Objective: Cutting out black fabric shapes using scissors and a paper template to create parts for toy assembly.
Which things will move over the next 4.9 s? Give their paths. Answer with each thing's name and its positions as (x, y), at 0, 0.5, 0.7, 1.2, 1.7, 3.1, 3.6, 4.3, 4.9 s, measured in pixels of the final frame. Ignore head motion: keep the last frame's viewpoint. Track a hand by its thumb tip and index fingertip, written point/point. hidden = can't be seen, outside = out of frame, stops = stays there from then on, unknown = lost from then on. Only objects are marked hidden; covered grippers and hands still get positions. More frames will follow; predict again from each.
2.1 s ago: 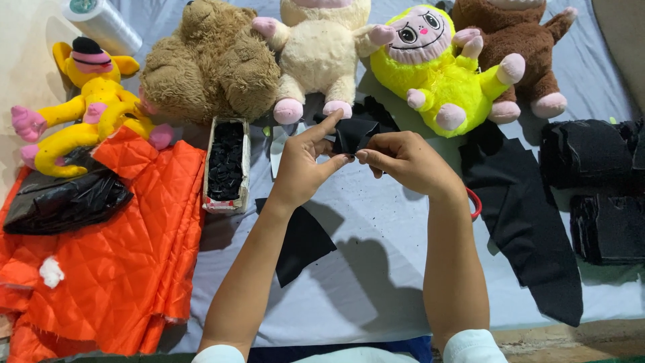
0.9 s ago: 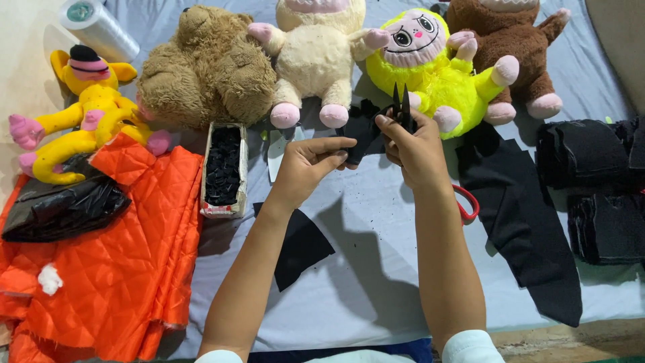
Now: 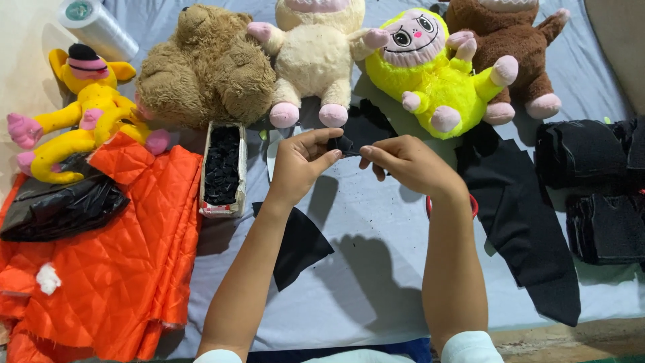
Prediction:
small black fabric piece: (344, 145) (342, 144) (341, 144) (341, 144) (338, 142) (340, 140) (347, 139) (348, 176) (339, 198)
black thread snips: hidden hidden hidden hidden hidden hidden (390, 145) (391, 132) (377, 149)
left hand: (341, 154)/(342, 131) (339, 155)/(342, 130) (340, 156)/(342, 130) (341, 156)/(342, 127) (340, 155)/(338, 124) (341, 159)/(339, 125) (347, 161)/(340, 118) (348, 170)/(350, 173) (352, 163)/(351, 139)
right hand: (364, 149)/(359, 168) (351, 147)/(352, 170) (353, 148)/(354, 170) (351, 148)/(355, 173) (361, 145)/(361, 171) (347, 145)/(352, 172) (371, 149)/(368, 153) (375, 151)/(372, 149) (360, 161)/(353, 162)

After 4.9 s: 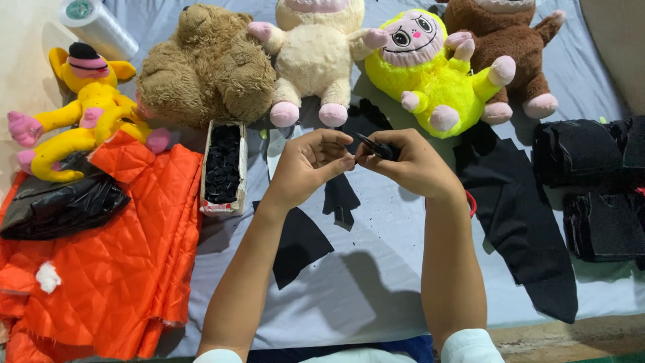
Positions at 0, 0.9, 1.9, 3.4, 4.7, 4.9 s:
small black fabric piece: (341, 198) (341, 198) (341, 198) (341, 198) (347, 164) (356, 155)
black thread snips: (378, 147) (367, 139) hidden hidden (368, 148) (379, 125)
tiny black fabric cutout: (351, 149) (342, 146) (334, 142) (217, 123) hidden hidden
left hand: (353, 161)/(352, 137) (350, 156)/(347, 136) (325, 148)/(334, 137) (212, 127)/(216, 116) (340, 146)/(338, 144) (347, 157)/(342, 128)
right hand: (361, 159)/(354, 160) (348, 153)/(345, 150) (369, 134)/(357, 151) (372, 140)/(364, 149) (354, 158)/(354, 154) (362, 141)/(365, 138)

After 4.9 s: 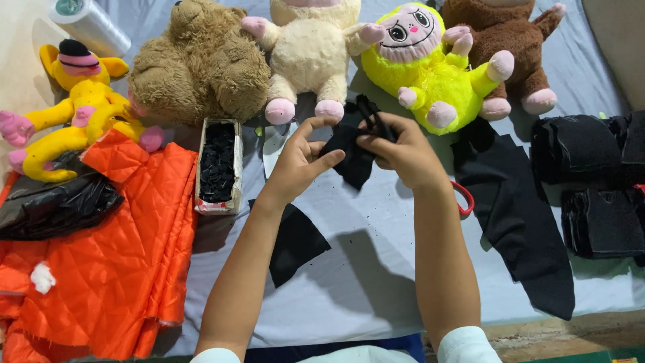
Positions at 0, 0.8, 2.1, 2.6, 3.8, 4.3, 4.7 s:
small black fabric piece: (351, 153) (338, 147) (314, 124) (309, 121) (313, 125) (316, 130) (319, 134)
left hand: (343, 155)/(338, 125) (335, 142)/(340, 126) (328, 141)/(314, 100) (323, 139)/(308, 96) (327, 144)/(313, 98) (330, 150)/(320, 102) (331, 154)/(323, 103)
right hand: (358, 138)/(361, 135) (389, 105)/(369, 121) (339, 136)/(334, 150) (340, 137)/(332, 148) (335, 138)/(333, 156) (336, 138)/(336, 158) (337, 143)/(338, 163)

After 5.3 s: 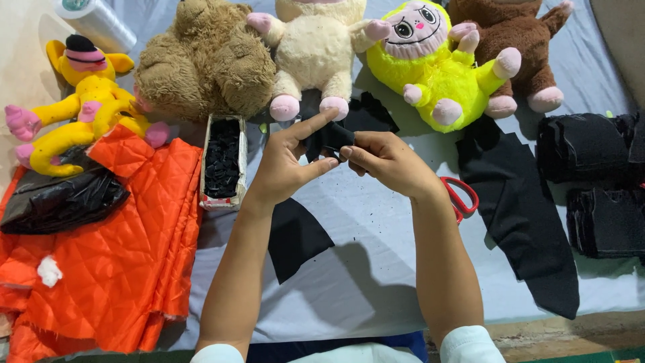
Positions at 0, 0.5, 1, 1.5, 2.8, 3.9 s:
small black fabric piece: (329, 139) (332, 140) (330, 139) (331, 147) (337, 197) (337, 197)
black thread snips: (343, 154) (344, 154) (345, 153) (342, 160) (387, 152) (373, 141)
tiny black fabric cutout: hidden hidden hidden hidden (328, 135) (347, 152)
left hand: (339, 160)/(335, 108) (339, 167)/(335, 109) (341, 166)/(335, 107) (343, 180)/(341, 117) (327, 140)/(325, 117) (351, 163)/(348, 132)
right hand: (348, 148)/(348, 165) (352, 151)/(359, 173) (350, 146)/(351, 166) (343, 155)/(344, 171) (366, 166)/(363, 159) (354, 157)/(348, 145)

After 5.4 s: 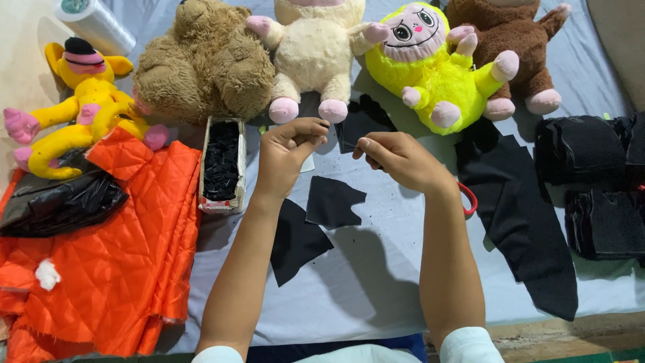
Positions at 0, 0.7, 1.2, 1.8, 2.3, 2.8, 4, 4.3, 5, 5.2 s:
small black fabric piece: (334, 202) (334, 202) (334, 202) (334, 202) (334, 202) (334, 202) (334, 202) (334, 202) (345, 186) (359, 184)
black thread snips: hidden (354, 146) hidden hidden (371, 135) (366, 125) (409, 107) (387, 132) (370, 154) (387, 150)
tiny black fabric cutout: (328, 131) (337, 138) (346, 153) (335, 137) (340, 134) (344, 135) (212, 120) hidden hidden hidden
left hand: (324, 135)/(328, 127) (330, 143)/(336, 130) (344, 159)/(350, 143) (330, 143)/(331, 127) (337, 142)/(335, 124) (342, 141)/(341, 124) (208, 122)/(209, 113) (203, 118)/(204, 104) (318, 129)/(327, 128) (335, 146)/(368, 174)
right hand: (362, 136)/(356, 159) (358, 139)/(354, 158) (349, 146)/(348, 165) (368, 131)/(365, 155) (349, 143)/(351, 146) (349, 134)/(345, 132) (384, 112)/(385, 114) (364, 140)/(364, 134) (353, 168)/(357, 167) (367, 168)/(370, 169)

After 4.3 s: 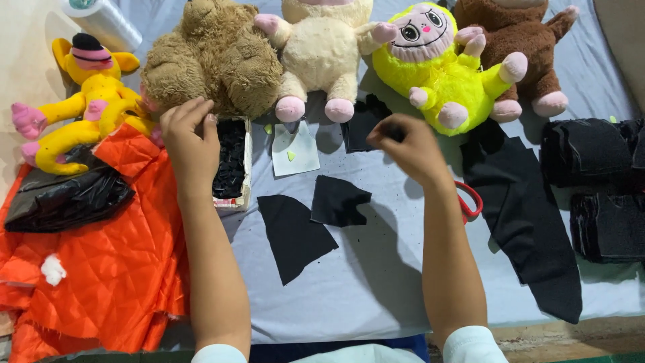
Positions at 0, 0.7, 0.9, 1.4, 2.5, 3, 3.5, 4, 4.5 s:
small black fabric piece: (339, 202) (356, 186) (369, 184) (370, 198) (346, 150) (329, 135) (324, 138) (308, 127) (311, 126)
black thread snips: (394, 132) (377, 154) (394, 151) (374, 159) (387, 120) (385, 126) (369, 126) (356, 145) (354, 149)
left hand: (209, 115)/(211, 102) (326, 128)/(334, 128) (342, 145)/(374, 174) (368, 187)/(370, 195) (346, 139)/(348, 116) (323, 125)/(319, 91) (315, 128)/(324, 104) (319, 122)/(305, 95) (328, 130)/(312, 90)
right hand: (370, 140)/(370, 134) (360, 168)/(364, 167) (374, 168)/(376, 169) (351, 173)/(350, 168) (363, 130)/(364, 125) (378, 113)/(365, 125) (343, 139)/(345, 135) (357, 120)/(339, 145) (353, 123)/(341, 150)

